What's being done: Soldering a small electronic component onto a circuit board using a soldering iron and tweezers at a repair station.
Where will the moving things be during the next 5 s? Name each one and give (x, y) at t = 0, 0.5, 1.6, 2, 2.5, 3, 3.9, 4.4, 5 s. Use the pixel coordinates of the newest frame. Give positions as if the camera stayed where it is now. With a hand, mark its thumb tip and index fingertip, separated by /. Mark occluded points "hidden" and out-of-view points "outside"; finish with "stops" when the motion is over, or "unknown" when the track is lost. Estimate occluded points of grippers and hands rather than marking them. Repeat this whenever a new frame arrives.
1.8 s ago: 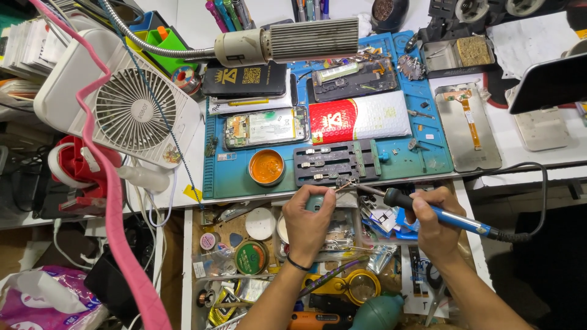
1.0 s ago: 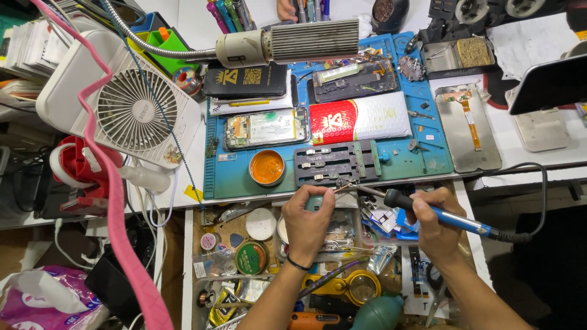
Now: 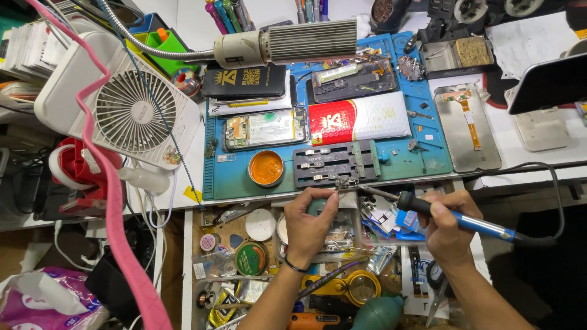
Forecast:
blue soldering iron: (449, 215) (437, 215) stops
right hand: (435, 206)/(437, 209) (424, 203)/(420, 205) (418, 199)/(414, 199) (416, 201)/(411, 204) (423, 199)/(418, 201) stops

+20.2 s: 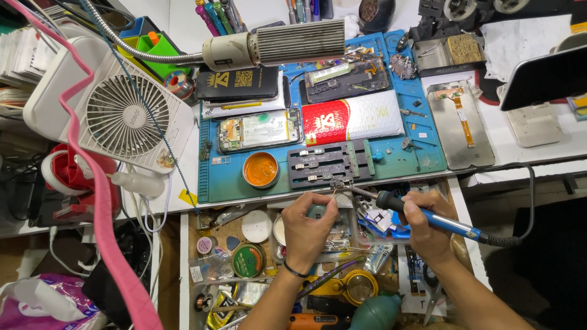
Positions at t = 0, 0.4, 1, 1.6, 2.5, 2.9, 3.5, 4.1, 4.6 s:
blue soldering iron: (424, 215) (429, 215) (424, 216) (430, 218) (425, 216) (443, 213) (435, 215) (443, 214) (442, 214)
teal desoldering wick spool: (316, 212) (317, 211) (319, 210) (316, 210) (317, 210) (300, 202) (315, 210) (293, 201) (311, 204)
left hand: (334, 200)/(335, 203) (336, 200)/(337, 202) (336, 198)/(338, 201) (334, 198)/(335, 200) (336, 198)/(336, 199) (321, 192)/(315, 184) (338, 207)/(332, 189) (302, 197)/(302, 192) (322, 188)/(316, 207)
right hand: (410, 199)/(405, 200) (413, 201)/(410, 202) (411, 199)/(407, 200) (414, 203)/(411, 205) (411, 200)/(408, 203) (431, 203)/(436, 207) (424, 205)/(425, 207) (430, 205)/(433, 209) (430, 202)/(436, 209)

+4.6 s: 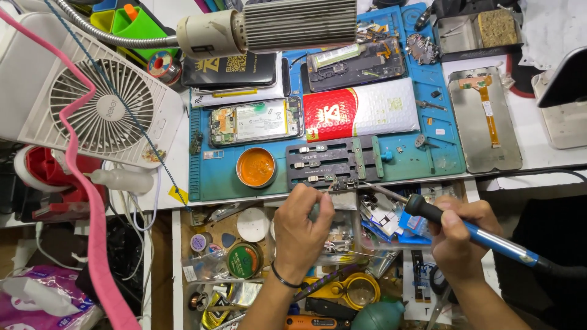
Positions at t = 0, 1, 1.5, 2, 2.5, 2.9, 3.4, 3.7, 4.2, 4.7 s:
blue soldering iron: (460, 227) (446, 228) (442, 227) stops
teal desoldering wick spool: (314, 212) (326, 211) stops
left hand: (326, 195)/(319, 215) (338, 196)/(336, 220) stops
right hand: (448, 214)/(453, 221) (431, 217)/(429, 216) (427, 216)/(425, 215) stops

